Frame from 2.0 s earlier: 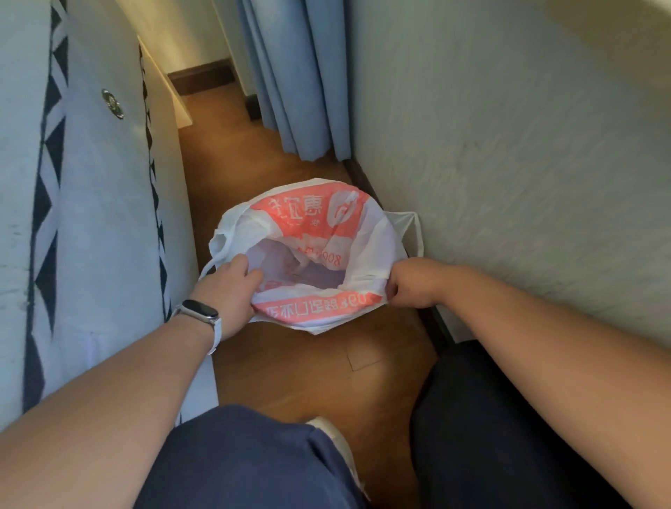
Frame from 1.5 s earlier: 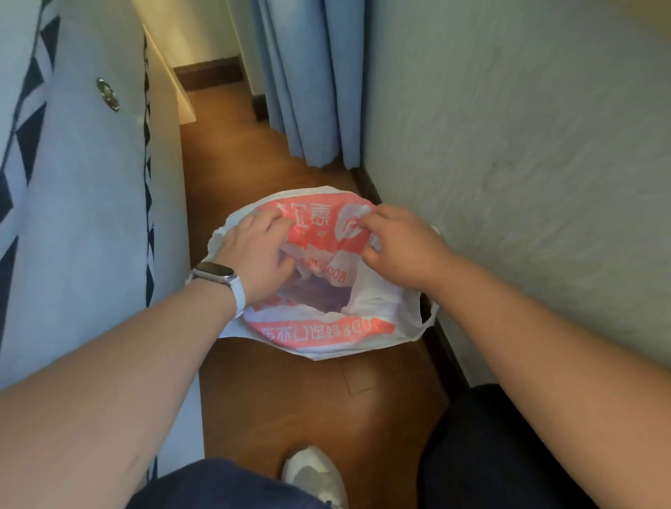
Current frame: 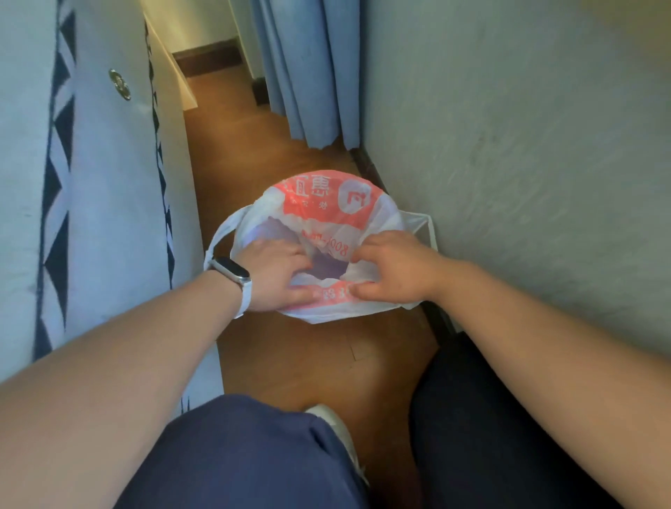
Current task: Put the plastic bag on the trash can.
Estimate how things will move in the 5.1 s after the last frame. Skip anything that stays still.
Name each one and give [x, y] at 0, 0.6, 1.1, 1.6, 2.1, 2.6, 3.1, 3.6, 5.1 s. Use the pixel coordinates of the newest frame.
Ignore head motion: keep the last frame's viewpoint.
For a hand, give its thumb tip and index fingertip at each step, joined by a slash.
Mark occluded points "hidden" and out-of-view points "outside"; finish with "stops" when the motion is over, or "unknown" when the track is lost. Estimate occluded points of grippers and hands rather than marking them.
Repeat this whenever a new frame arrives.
white plastic bag with red print: [323, 241] [320, 239] [313, 220] [320, 201] [319, 185] [309, 142] [332, 127] [327, 115] [323, 102]
purple perforated trash can: hidden hidden [321, 267] [329, 264] [309, 260] [294, 238] [327, 220] [312, 207] [315, 202]
left hand: [320, 289]/[314, 268] [312, 307]/[291, 310] [277, 279]/[278, 279] [327, 276]/[320, 254] [296, 208]/[295, 211] [275, 134]/[274, 145] [291, 117]/[289, 130] [312, 102]/[304, 106] [292, 80]/[284, 102]
right hand: [348, 287]/[350, 262] [360, 298]/[365, 291] [362, 275]/[365, 268] [344, 263]/[353, 260] [322, 222]/[330, 209] [321, 141]/[327, 140] [370, 117]/[370, 120] [348, 106]/[348, 108] [355, 99]/[361, 94]

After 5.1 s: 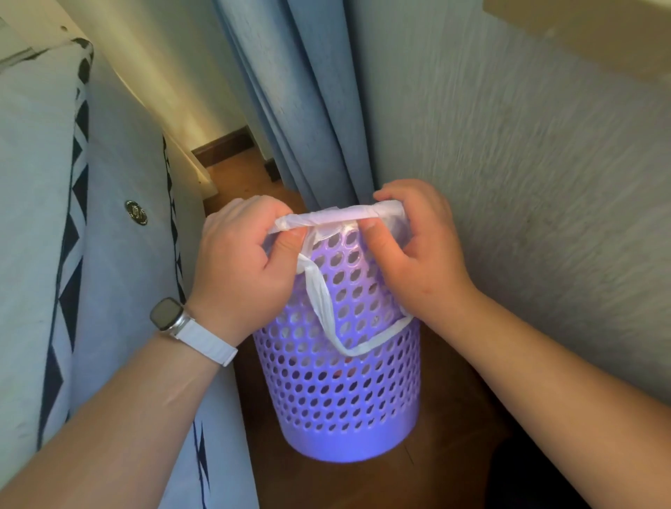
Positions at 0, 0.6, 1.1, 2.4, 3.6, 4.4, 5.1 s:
white plastic bag with red print: [333, 222] [334, 220] [345, 221] [344, 226] [339, 217] [356, 206] [340, 205]
purple perforated trash can: [340, 341] [340, 335] [348, 343] [353, 329] [342, 329] [353, 322] [346, 322]
left hand: [294, 213]/[289, 232] [307, 219]/[302, 233] [292, 213]/[290, 236] [330, 227]/[323, 203] [326, 222]/[319, 224] [338, 228]/[329, 199] [299, 209]/[290, 214]
right hand: [369, 213]/[375, 200] [347, 223]/[362, 213] [380, 208]/[390, 210] [371, 207]/[384, 206] [353, 223]/[368, 216] [372, 213]/[380, 206] [388, 197]/[393, 195]

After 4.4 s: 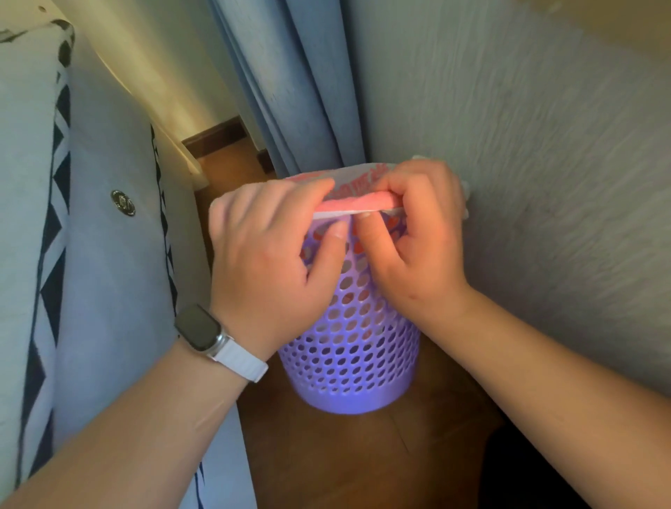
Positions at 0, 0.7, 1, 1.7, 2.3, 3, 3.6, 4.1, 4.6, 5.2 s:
white plastic bag with red print: [351, 193] [334, 192] [340, 195] [339, 192] [335, 208] [347, 215] [341, 215] stops
purple perforated trash can: [348, 313] [341, 312] [344, 320] [355, 311] [322, 320] [352, 332] [353, 319] [344, 326] [348, 321] [336, 327]
left hand: [333, 216]/[323, 185] [292, 196]/[283, 202] [325, 198]/[309, 198] [312, 207]/[294, 173] [282, 206]/[281, 213] [327, 220]/[326, 211] [302, 212]/[300, 218] [326, 216]/[312, 208] [303, 207]/[294, 210] [309, 209]/[296, 211]
right hand: [368, 200]/[376, 193] [384, 183]/[389, 181] [354, 194]/[368, 186] [381, 183]/[389, 184] [363, 208]/[372, 171] [347, 214]/[359, 202] [371, 203]/[379, 191] [348, 210]/[361, 199] [371, 195]/[376, 189] [357, 214]/[361, 178]

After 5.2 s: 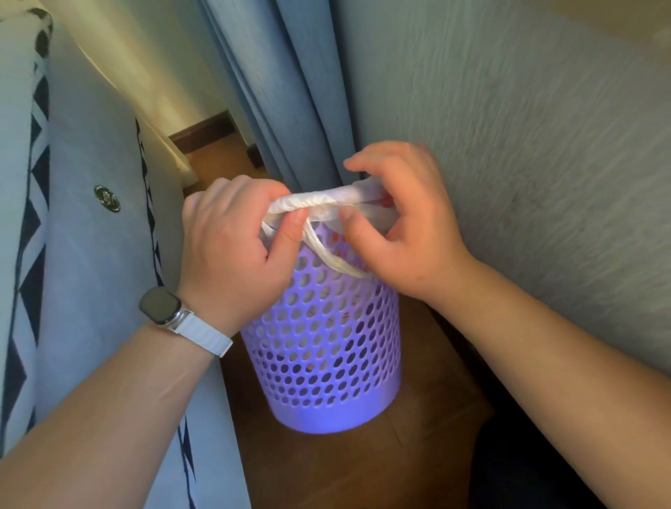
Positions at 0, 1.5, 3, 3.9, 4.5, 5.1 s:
purple perforated trash can: [325, 320] [345, 312] [324, 316] [330, 327] [348, 301] [337, 318]
left hand: [297, 201]/[283, 204] [294, 197]/[283, 199] [297, 201]/[279, 207] [309, 220]/[299, 223] [295, 208]/[284, 211] [296, 205]/[284, 208]
right hand: [345, 206]/[349, 170] [369, 177]/[377, 184] [344, 201]/[354, 174] [332, 221]/[347, 204] [365, 195]/[375, 186] [351, 196]/[363, 159]

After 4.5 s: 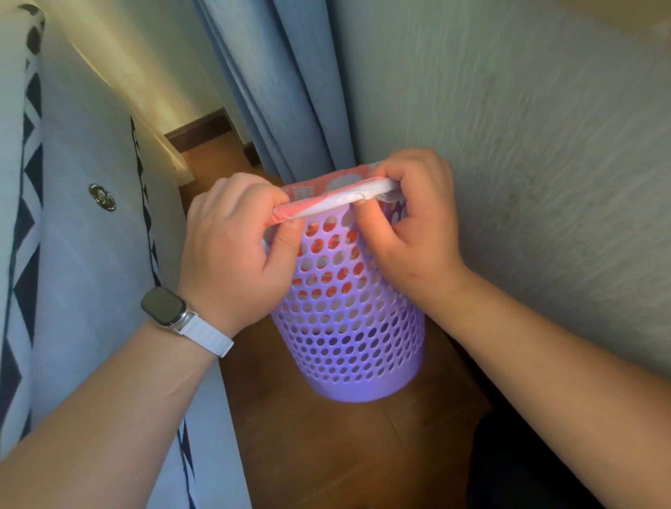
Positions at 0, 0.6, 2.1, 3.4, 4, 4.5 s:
white plastic bag with red print: [331, 195] [332, 196] [338, 204] [320, 227] [318, 252] [313, 270]
purple perforated trash can: [346, 299] [335, 316] [345, 320] [332, 312] [328, 311] [315, 292]
left hand: [292, 206]/[281, 209] [293, 202]/[281, 206] [316, 212]/[306, 196] [304, 244]/[307, 242] [306, 324]/[304, 322] [310, 361]/[314, 344]
right hand: [363, 192]/[373, 183] [348, 193]/[360, 156] [340, 198]/[358, 197] [339, 254]/[337, 228] [344, 314]/[348, 306] [346, 349]/[351, 339]

